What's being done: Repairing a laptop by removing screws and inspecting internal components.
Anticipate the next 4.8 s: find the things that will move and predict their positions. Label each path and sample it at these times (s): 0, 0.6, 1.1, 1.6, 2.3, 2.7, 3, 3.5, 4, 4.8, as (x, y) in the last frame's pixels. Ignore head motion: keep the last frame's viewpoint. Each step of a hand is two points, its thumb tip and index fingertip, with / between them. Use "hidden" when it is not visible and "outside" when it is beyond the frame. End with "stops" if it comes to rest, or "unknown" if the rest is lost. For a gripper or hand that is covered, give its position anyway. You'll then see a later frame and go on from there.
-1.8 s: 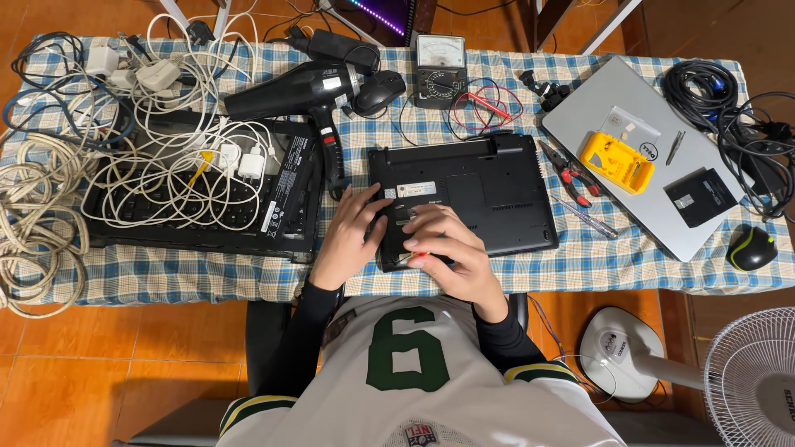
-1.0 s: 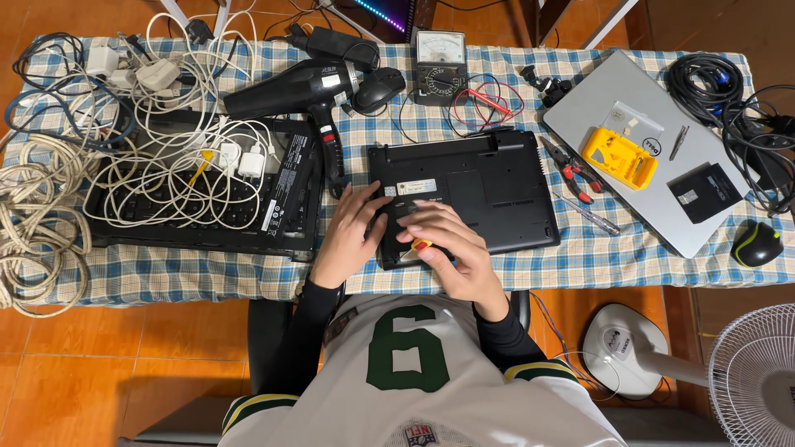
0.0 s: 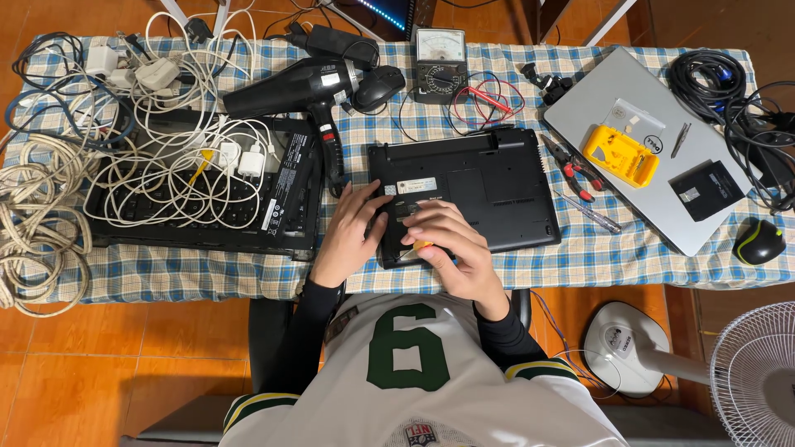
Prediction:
left hand: (384, 217)/(388, 196) (386, 218)/(388, 197) (389, 220)/(391, 199) (388, 220)/(392, 199) (386, 216)/(389, 197) (384, 213)/(387, 193) (384, 214)/(387, 194) (384, 216)/(387, 196) (384, 218)/(374, 187) (385, 216)/(358, 181)
right hand: (416, 254)/(411, 236) (417, 255)/(406, 234) (419, 258)/(412, 241) (419, 257)/(414, 240) (412, 260)/(417, 238) (411, 252)/(414, 226) (417, 250)/(418, 223) (412, 260)/(414, 231) (415, 253)/(420, 226) (418, 249)/(420, 222)

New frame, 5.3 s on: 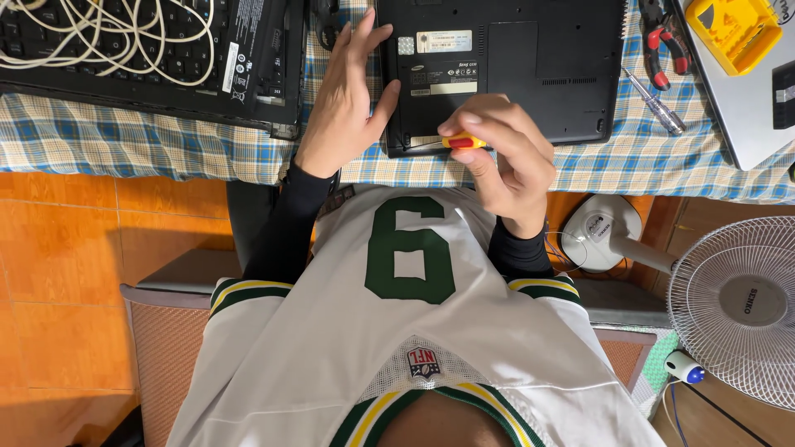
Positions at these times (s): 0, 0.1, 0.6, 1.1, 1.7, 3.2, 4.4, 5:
left hand: (394, 85)/(364, 22) (394, 85)/(365, 17) (396, 91)/(370, 14) (408, 182)/(410, 70) (409, 167)/(411, 76) (414, 164)/(405, 62) stops
right hand: (449, 156)/(460, 120) (447, 159)/(459, 117) (443, 171)/(453, 139) (455, 162)/(454, 127) (446, 165)/(446, 135) (432, 169)/(440, 141) (441, 174)/(450, 143) (447, 175)/(452, 143)

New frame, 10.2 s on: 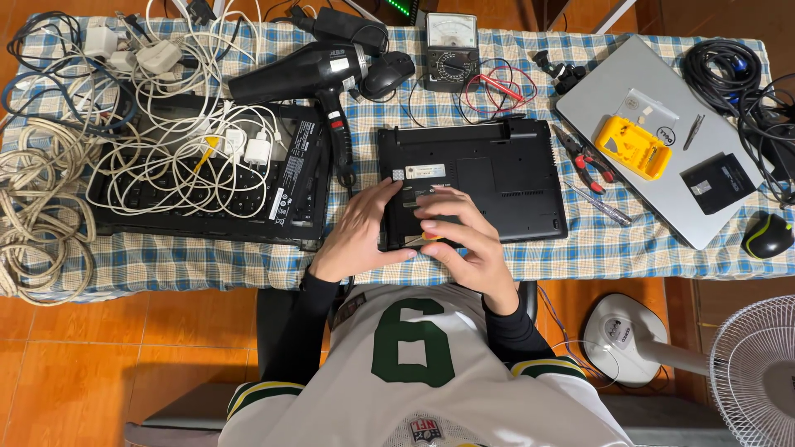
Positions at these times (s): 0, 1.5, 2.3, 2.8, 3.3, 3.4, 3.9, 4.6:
yellow and red screwdriver: (427, 236) (412, 213) (422, 233) (440, 208) (424, 193) (426, 198) (431, 200) (434, 192)
left hand: (413, 255)/(395, 182) (408, 242)/(394, 169) (417, 252)/(404, 182) (430, 243)/(405, 165) (427, 237)/(404, 160) (428, 238)/(405, 162) (426, 241)/(402, 164) (368, 212)/(350, 170)
right hand: (422, 249)/(423, 224) (412, 224)/(407, 216) (416, 254)/(411, 232) (434, 215)/(429, 196) (421, 209)/(420, 178) (420, 211)/(423, 182) (431, 213)/(434, 189) (434, 199)/(435, 171)

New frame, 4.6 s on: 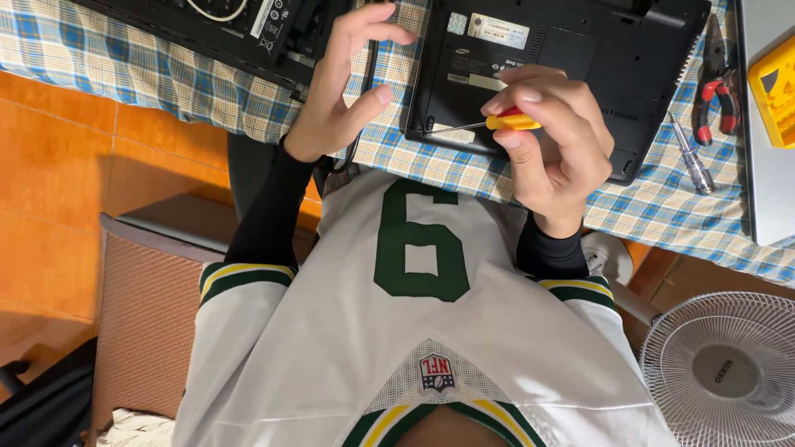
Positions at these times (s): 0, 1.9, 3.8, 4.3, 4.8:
left hand: (389, 94)/(380, 18) (461, 98)/(459, 39) (509, 141)/(497, 74) (539, 180)/(553, 68) (502, 169)/(530, 63)
right hand: (497, 129)/(521, 89) outside unknown

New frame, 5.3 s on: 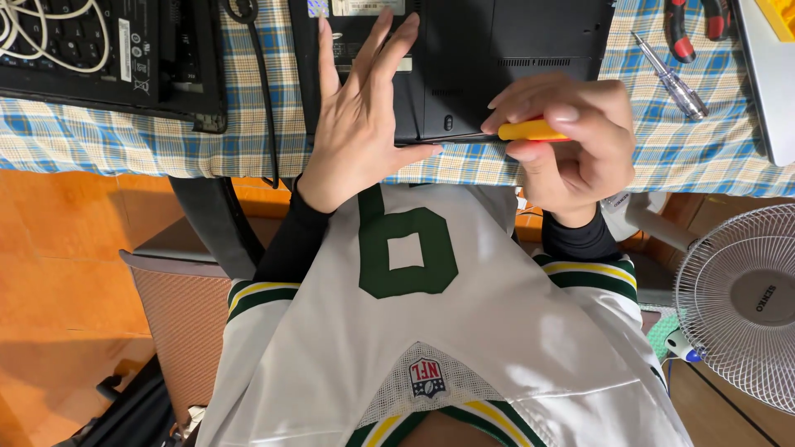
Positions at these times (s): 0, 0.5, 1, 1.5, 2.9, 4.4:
yellow and red screwdriver: (519, 130) (452, 169) (419, 169) (407, 188) (440, 173) (452, 150)
left hand: (436, 146)/(399, 39) (437, 148)/(400, 31) (436, 152)/(393, 38) (429, 155)/(415, 43) (441, 158)/(421, 31) (444, 157)/(424, 32)
right hand: (518, 153)/(557, 107) (445, 173)/(457, 149) (411, 168)/(416, 149) (400, 186)/(403, 159) (433, 167)/(434, 142) (436, 166)/(445, 130)

